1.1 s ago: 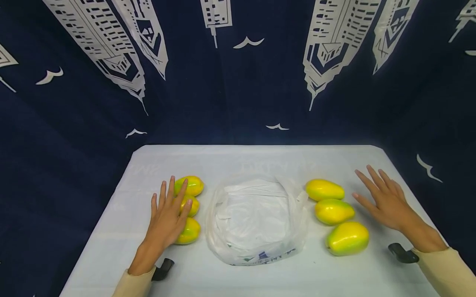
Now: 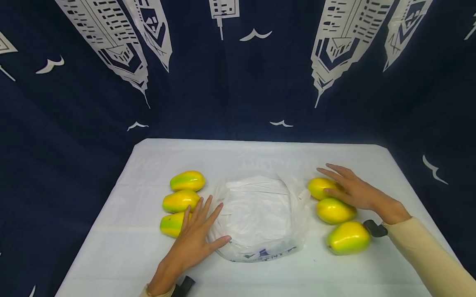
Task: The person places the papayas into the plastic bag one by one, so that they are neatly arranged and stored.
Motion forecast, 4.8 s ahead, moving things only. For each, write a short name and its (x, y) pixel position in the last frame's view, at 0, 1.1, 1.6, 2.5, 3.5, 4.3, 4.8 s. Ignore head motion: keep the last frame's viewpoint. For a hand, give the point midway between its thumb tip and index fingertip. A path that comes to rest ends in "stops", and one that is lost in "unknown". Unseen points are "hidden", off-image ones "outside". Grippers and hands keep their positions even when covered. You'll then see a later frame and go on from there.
yellow-green papaya: (325, 189) (326, 190) (330, 184) (319, 176) (270, 201) (246, 224) (243, 229)
right hand: (326, 181) (326, 186) (331, 180) (319, 173) (269, 200) (244, 221) (241, 226)

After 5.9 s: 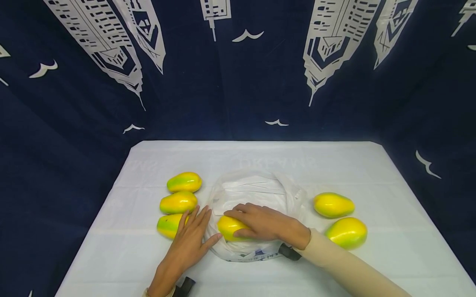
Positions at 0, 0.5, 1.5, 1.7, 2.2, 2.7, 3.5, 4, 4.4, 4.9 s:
yellow-green papaya: (334, 205) (334, 205) (334, 205) (334, 205) (334, 205) (334, 208) (335, 204) (335, 195) (332, 187) (327, 184)
right hand: (234, 225) (235, 222) (276, 188) (295, 181) (327, 186) (332, 201) (334, 199) (334, 191) (332, 184) (328, 179)

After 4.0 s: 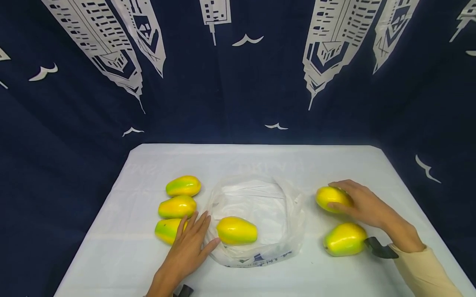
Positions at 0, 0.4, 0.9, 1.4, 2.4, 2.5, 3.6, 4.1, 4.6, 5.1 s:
yellow-green papaya: (335, 200) (332, 192) (327, 189) (314, 187) (273, 198) (269, 199) (244, 207) (235, 208) stops
right hand: (334, 195) (332, 188) (327, 183) (313, 183) (270, 196) (266, 197) (240, 203) (232, 203) (230, 205) (236, 202)

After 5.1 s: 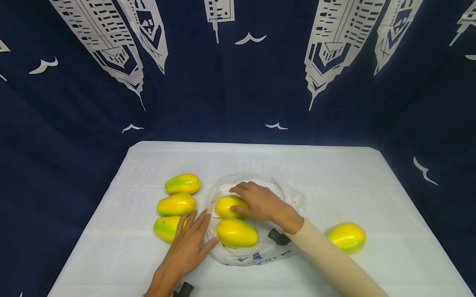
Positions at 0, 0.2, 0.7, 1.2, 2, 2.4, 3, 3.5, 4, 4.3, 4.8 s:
yellow-green papaya: (346, 238) (346, 238) (346, 238) (346, 238) (346, 238) (345, 242) (340, 233) (327, 212) (303, 193) (288, 189) (271, 185)
right hand: (236, 200) (245, 197) (280, 190) (320, 199) (341, 234) (344, 240) (341, 232) (328, 212) (306, 192) (291, 188) (273, 182)

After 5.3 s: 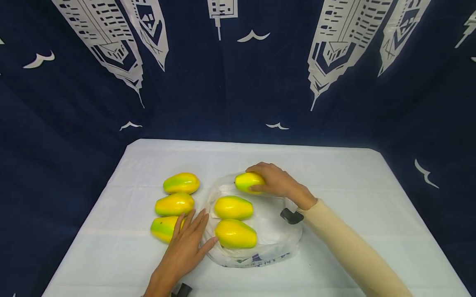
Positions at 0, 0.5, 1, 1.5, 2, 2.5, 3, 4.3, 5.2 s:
yellow-green papaya: (251, 183) (240, 188) stops
yellow-green papaya: (170, 229) (170, 229) (170, 229) (170, 229) (170, 229) (170, 229) (170, 229) (173, 233) (191, 220)
right hand: (253, 181) (240, 185) (238, 184) (252, 181) (281, 181) (306, 190) (307, 204) unknown

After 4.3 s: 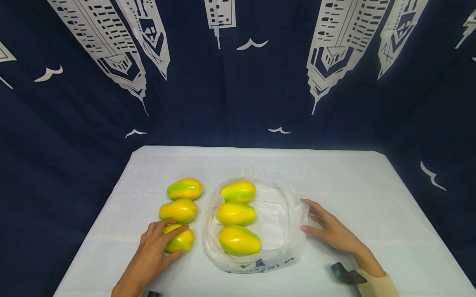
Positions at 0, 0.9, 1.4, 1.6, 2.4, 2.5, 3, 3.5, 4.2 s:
yellow-green papaya: (176, 238) (192, 225) (230, 212) (245, 213) (275, 222) (278, 224) (278, 231) stops
left hand: (192, 240) (206, 223) (243, 211) (259, 211) (291, 220) (294, 221) (295, 230) (294, 233) (287, 227)

